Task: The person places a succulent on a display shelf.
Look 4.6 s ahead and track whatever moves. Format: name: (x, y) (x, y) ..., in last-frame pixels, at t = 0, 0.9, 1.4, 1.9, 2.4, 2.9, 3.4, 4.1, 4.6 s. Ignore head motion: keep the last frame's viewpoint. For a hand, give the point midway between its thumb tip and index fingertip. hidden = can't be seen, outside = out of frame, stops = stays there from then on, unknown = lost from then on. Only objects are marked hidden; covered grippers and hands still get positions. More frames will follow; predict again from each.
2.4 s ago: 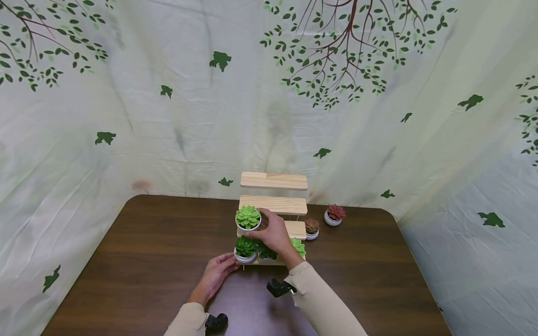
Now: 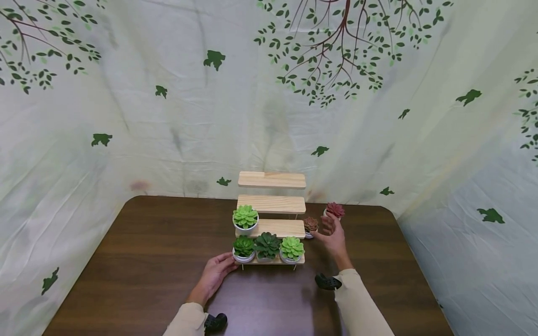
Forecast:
brown succulent in white pot: (310, 227) (311, 226) (312, 226) (315, 229) (320, 227) (323, 222) (319, 219) (300, 215) (290, 215)
right hand: (312, 221) (302, 228) (302, 228) (305, 230) (311, 229) (315, 225) (311, 221) (292, 216) (281, 217)

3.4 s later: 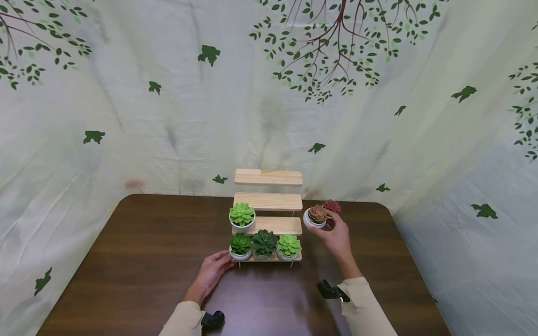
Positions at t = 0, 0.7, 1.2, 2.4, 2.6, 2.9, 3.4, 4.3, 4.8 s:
brown succulent in white pot: (316, 217) (297, 212) (286, 212) (272, 217) (271, 218) (269, 218) stops
right hand: (308, 218) (289, 213) (278, 214) (266, 219) (265, 219) (264, 219) stops

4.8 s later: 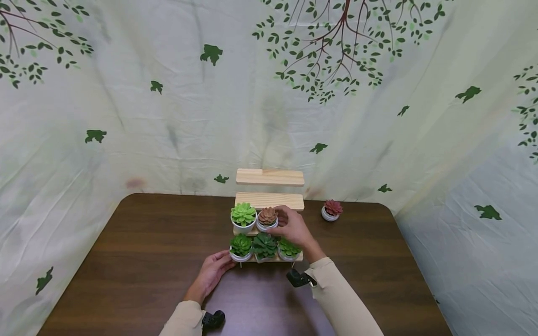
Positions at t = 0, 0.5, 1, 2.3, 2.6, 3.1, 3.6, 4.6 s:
right hand: (261, 220) (276, 217) (308, 210) (328, 214) (323, 212) (322, 215) (322, 222) (317, 218)

